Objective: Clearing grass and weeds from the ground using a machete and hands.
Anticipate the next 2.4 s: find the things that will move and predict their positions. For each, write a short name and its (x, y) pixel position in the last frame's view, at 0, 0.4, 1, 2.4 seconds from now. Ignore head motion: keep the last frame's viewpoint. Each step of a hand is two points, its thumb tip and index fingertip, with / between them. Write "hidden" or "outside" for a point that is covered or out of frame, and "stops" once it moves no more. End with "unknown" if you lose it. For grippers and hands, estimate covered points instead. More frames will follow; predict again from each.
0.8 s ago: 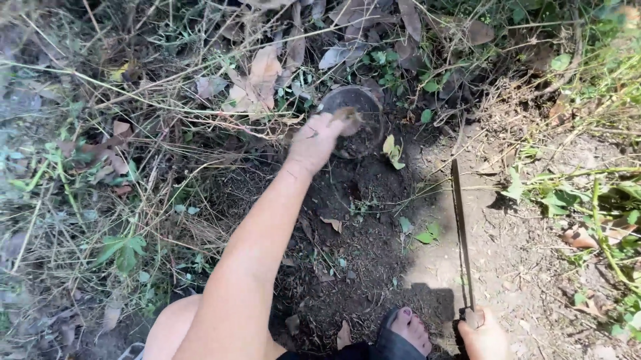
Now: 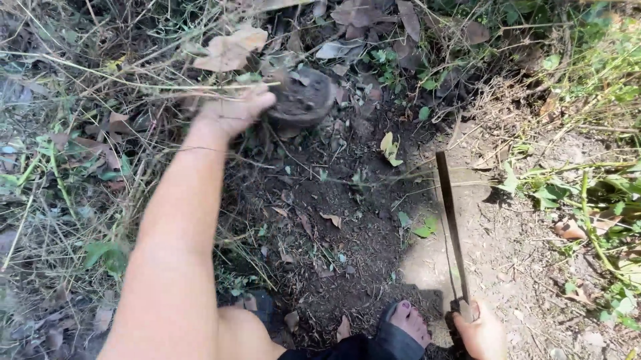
machete: (452, 232) (489, 211) (481, 218) (605, 124)
curled yellow leaf: (390, 149) (390, 149) (373, 160) (379, 166)
left hand: (255, 104)/(268, 97) (349, 139)/(350, 135) (394, 180)/(394, 180) (354, 172)/(349, 173)
right hand: (455, 315)/(463, 313) (460, 302)/(468, 301) (465, 302)/(477, 303) (480, 247)/(497, 241)

